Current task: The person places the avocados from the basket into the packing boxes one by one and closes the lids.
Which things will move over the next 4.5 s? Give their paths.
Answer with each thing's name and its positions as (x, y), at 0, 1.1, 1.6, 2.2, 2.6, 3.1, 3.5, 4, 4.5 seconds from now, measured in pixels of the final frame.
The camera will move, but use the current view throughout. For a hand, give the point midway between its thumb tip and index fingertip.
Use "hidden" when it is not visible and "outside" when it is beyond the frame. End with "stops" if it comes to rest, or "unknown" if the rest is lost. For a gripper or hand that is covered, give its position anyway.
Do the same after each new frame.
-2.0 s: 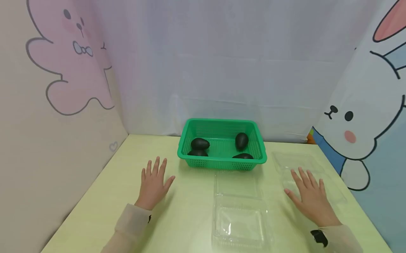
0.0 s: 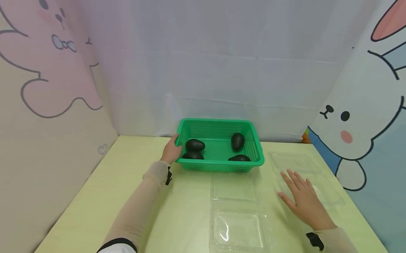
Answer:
right hand: (278, 182) (263, 159) (249, 147) (236, 144) (234, 143) (231, 147) (231, 149) (231, 152) (230, 155)

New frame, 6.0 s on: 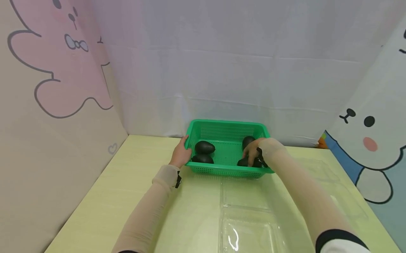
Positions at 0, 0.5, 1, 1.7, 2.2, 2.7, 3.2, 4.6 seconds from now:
dark avocado: (249, 163) (248, 160) (248, 152) (251, 149) (254, 148) (255, 151) (255, 155) (255, 179)
right hand: (244, 164) (242, 160) (243, 152) (247, 148) (249, 149) (250, 151) (250, 155) (251, 179)

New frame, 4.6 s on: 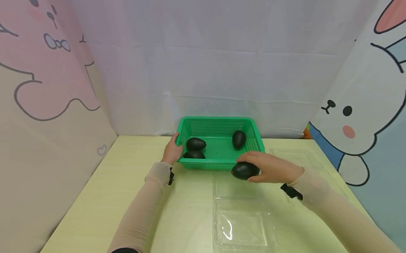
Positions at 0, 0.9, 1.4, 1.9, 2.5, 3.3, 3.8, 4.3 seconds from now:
dark avocado: (245, 171) (250, 190) (252, 205) (252, 210) (251, 216) (252, 225) (253, 227) (253, 228)
right hand: (241, 172) (247, 192) (249, 206) (248, 212) (248, 217) (250, 226) (250, 228) (247, 229)

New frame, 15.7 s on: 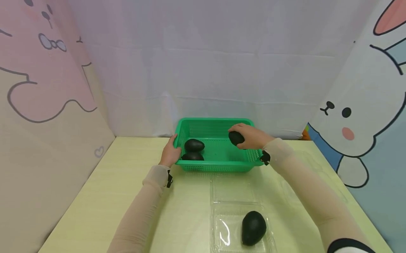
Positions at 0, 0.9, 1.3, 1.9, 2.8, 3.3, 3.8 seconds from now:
dark avocado: (237, 138) (243, 143) (245, 146) (249, 153) (247, 164) (246, 171) (243, 182)
right hand: (231, 138) (237, 143) (239, 146) (242, 153) (240, 164) (239, 172) (235, 182)

